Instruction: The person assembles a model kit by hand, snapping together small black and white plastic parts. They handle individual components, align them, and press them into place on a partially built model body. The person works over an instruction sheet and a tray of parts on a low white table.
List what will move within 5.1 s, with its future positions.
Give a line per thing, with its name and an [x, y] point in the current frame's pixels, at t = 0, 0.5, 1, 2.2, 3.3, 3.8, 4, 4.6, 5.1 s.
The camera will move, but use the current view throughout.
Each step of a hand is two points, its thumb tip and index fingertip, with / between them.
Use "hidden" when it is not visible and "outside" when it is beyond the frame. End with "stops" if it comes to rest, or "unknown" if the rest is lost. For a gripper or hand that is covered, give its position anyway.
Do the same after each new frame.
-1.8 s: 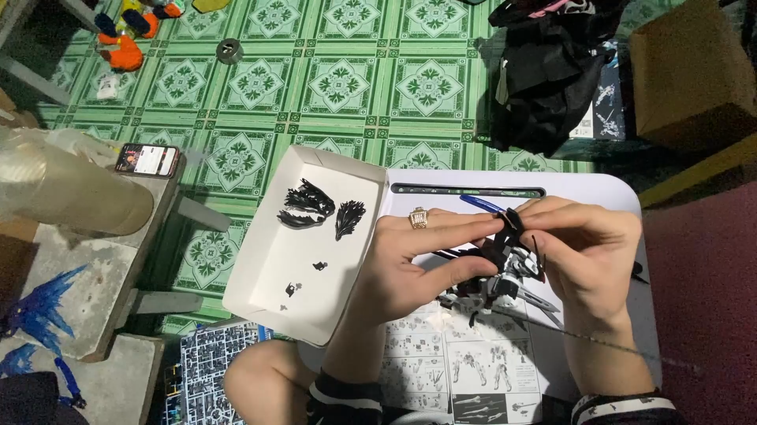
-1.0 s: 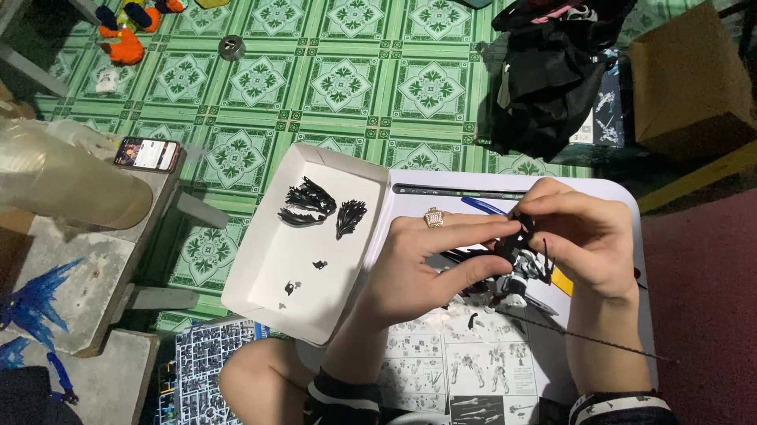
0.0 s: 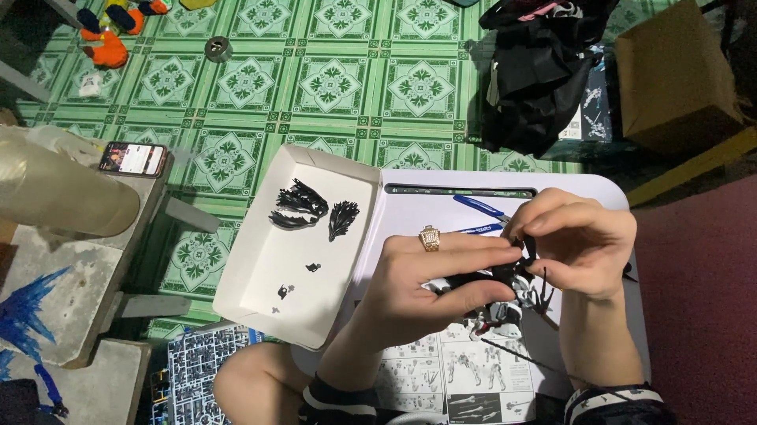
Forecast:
black and white robot model with long tail: [497, 297] [494, 300] [492, 293] [482, 245] [439, 337] [443, 356] stops
small curved black piece: [529, 248] [522, 246] [516, 237] [496, 350] hidden hidden hidden hidden hidden
left hand: [509, 299]/[514, 254] [505, 298]/[508, 252] [502, 283]/[508, 241] [475, 253]/[461, 191] [428, 341]/[408, 305] [435, 365]/[421, 326] [429, 364]/[422, 334] [431, 367]/[419, 343] [436, 374]/[425, 345]
right hand: [530, 267]/[529, 229] [524, 262]/[524, 229] [517, 254]/[519, 222] [562, 166]/[560, 157] [464, 338]/[462, 327] [443, 390]/[438, 326] [445, 393]/[440, 333] [450, 389]/[439, 329] [454, 407]/[440, 330]

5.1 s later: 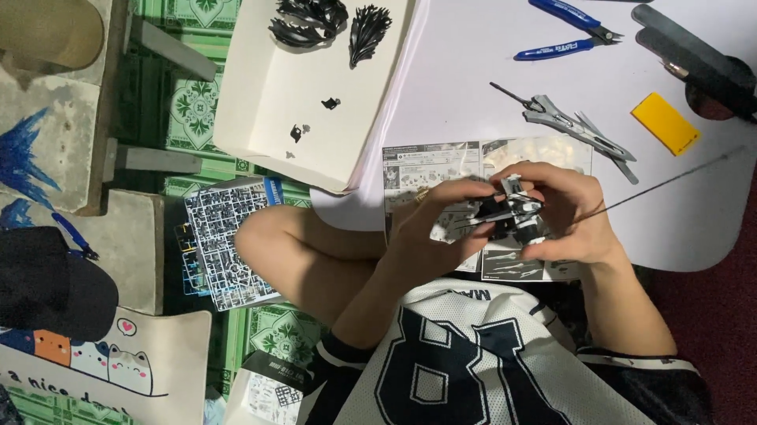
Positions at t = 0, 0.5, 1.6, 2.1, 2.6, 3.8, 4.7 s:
black and white robot model with long tail: [511, 211] [505, 211] [513, 194] [514, 198] [501, 207] [487, 223] [472, 211]
black pronged backpack part: hidden hidden hidden hidden [462, 186] [452, 190] [441, 175]
left hand: [497, 226]/[489, 188] [482, 218]/[475, 181] [489, 205]/[499, 193] [487, 211]/[496, 203] [474, 207]/[482, 197] [466, 215]/[461, 209] [458, 185]/[451, 184]
right hand: [514, 263]/[502, 178] [509, 261]/[505, 173] [498, 210]/[504, 178] [503, 221]/[507, 170] [498, 243]/[504, 170] [482, 259]/[484, 196] [528, 171]/[519, 164]

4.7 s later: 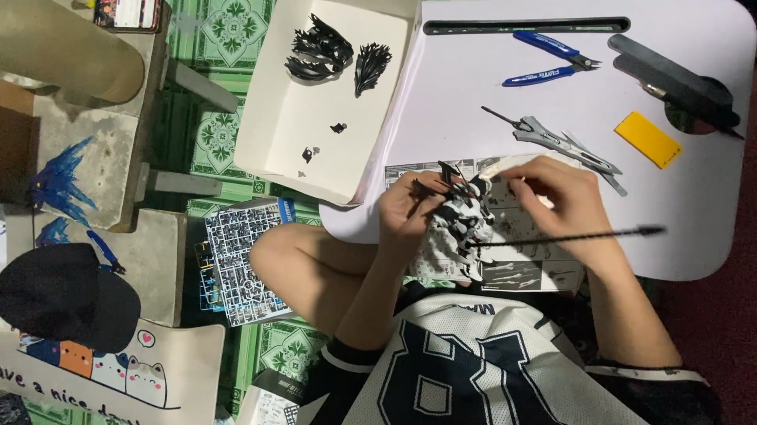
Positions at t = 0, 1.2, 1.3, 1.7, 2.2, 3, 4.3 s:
black and white robot model with long tail: [461, 218] [493, 220] [496, 223] [497, 234] [501, 242] [478, 210] [490, 218]
black pronged backpack part: [433, 187] [459, 197] [461, 201] [463, 214] [466, 227] [461, 208] [460, 221]
left hand: [448, 195]/[442, 195] [464, 219]/[469, 211] [464, 224]/[471, 217] [462, 230]/[469, 217] [476, 251]/[479, 235] [460, 237]/[463, 220] [465, 249]/[471, 226]
right hand: [512, 182]/[503, 176] [486, 243]/[495, 184] [488, 247]/[499, 190] [488, 261]/[502, 202] [489, 270]/[499, 217] [516, 246]/[529, 214] [479, 224]/[489, 204]

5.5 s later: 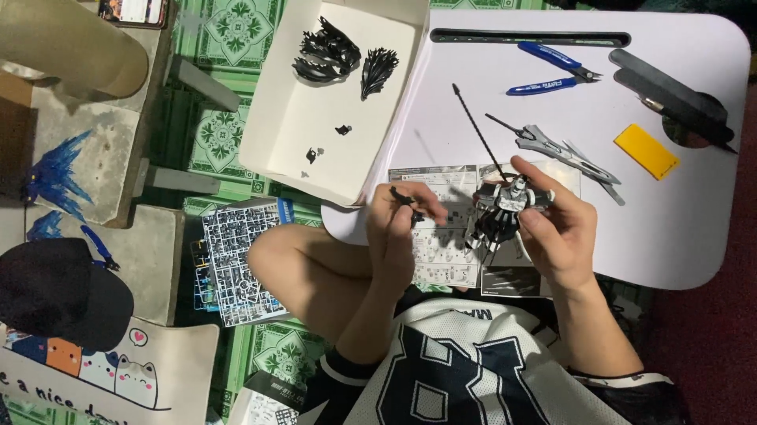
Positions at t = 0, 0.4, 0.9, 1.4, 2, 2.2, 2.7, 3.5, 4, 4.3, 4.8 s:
black and white robot model with long tail: [506, 208] [502, 211] [491, 214] [482, 216] [485, 218] [488, 218] [482, 220] [490, 221] [485, 231] [480, 231] [476, 228]
black pronged backpack part: [407, 204] [429, 209] [434, 215] [426, 210] [427, 212] [428, 212] [440, 214] [443, 221] [438, 228] [436, 227] [432, 225]
left hand: [403, 205]/[420, 203] [460, 211]/[445, 189] [471, 214]/[452, 194] [460, 211]/[446, 198] [461, 212]/[444, 198] [463, 212]/[445, 198] [477, 225]/[462, 205] [475, 231]/[467, 200] [469, 239]/[465, 207] [464, 241]/[461, 209] [462, 238]/[458, 208]
right hand: [523, 211]/[519, 168] [522, 211]/[536, 184] [512, 214]/[526, 175] [506, 213]/[528, 168] [510, 211]/[526, 194] [510, 214]/[531, 189] [502, 222]/[507, 200] [503, 220]/[512, 194] [495, 229]/[504, 205] [491, 234]/[498, 208] [486, 232]/[493, 207]

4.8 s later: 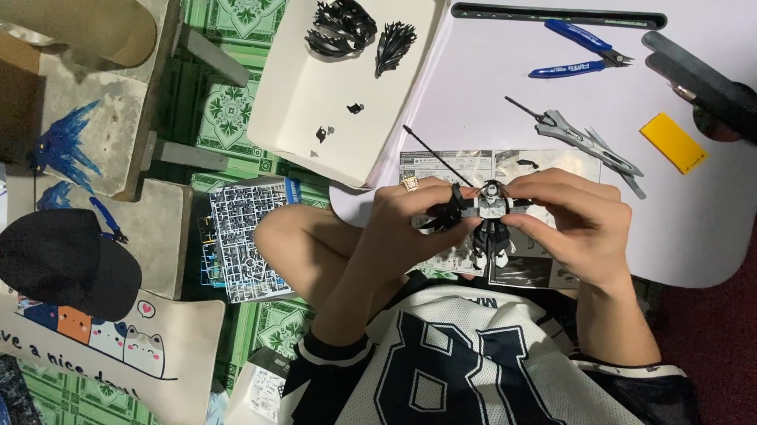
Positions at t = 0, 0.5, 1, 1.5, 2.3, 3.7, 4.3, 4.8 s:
black and white robot model with long tail: [491, 216] [506, 161] [475, 103] [491, 117] [507, 123] [484, 118] stops
black pronged backpack part: [446, 210] [414, 193] [391, 219] [401, 227] [410, 232] [465, 211] [469, 233] [481, 236]
small curved black piece: hidden hidden hidden hidden hidden [532, 184] [520, 243] [526, 240]
left hand: [476, 225]/[473, 194] [448, 220]/[436, 194] [395, 241]/[419, 209] [411, 237]/[422, 218] [416, 238]/[422, 235] [468, 226]/[470, 224] [471, 260]/[472, 248] [486, 251]/[488, 241]
right hand: [502, 220]/[511, 194] [509, 176]/[519, 149] [464, 120]/[465, 108] [439, 133]/[440, 137] [457, 133]/[450, 131] [534, 194]/[536, 182] [522, 246]/[515, 234] [528, 241]/[526, 240]

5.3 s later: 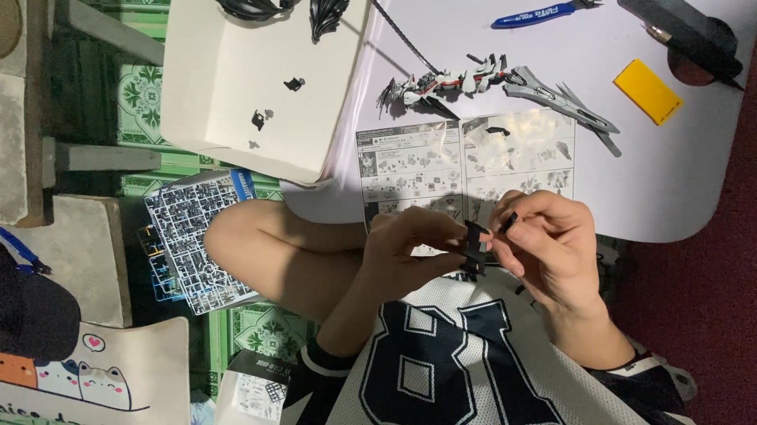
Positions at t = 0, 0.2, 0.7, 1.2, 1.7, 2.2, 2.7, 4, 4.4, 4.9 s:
black pronged backpack part: [473, 248] [475, 251] [479, 251] [489, 244] [487, 246] [477, 237] [487, 247] [500, 324] [514, 334] [512, 335]
small curved black piece: [507, 222] [506, 220] [503, 227] [510, 219] [503, 227] [487, 222] [496, 232] [549, 293] [562, 290] [552, 286]
left hand: [469, 261]/[466, 230] [475, 261]/[472, 227] [483, 260]/[485, 219] [472, 257]/[475, 221] [481, 258]/[476, 237] [467, 259]/[470, 223] [469, 275]/[480, 221] [484, 330]/[481, 313] [502, 339]/[495, 325] [501, 339]/[498, 331]
right hand: [509, 226]/[509, 226] [507, 225]/[509, 225] [507, 231]/[509, 224] [512, 224]/[518, 218] [506, 221]/[516, 217] [491, 229]/[497, 219] [507, 247]/[497, 214] [543, 292]/[555, 282] [551, 296]/[562, 285] [543, 295]/[558, 280]

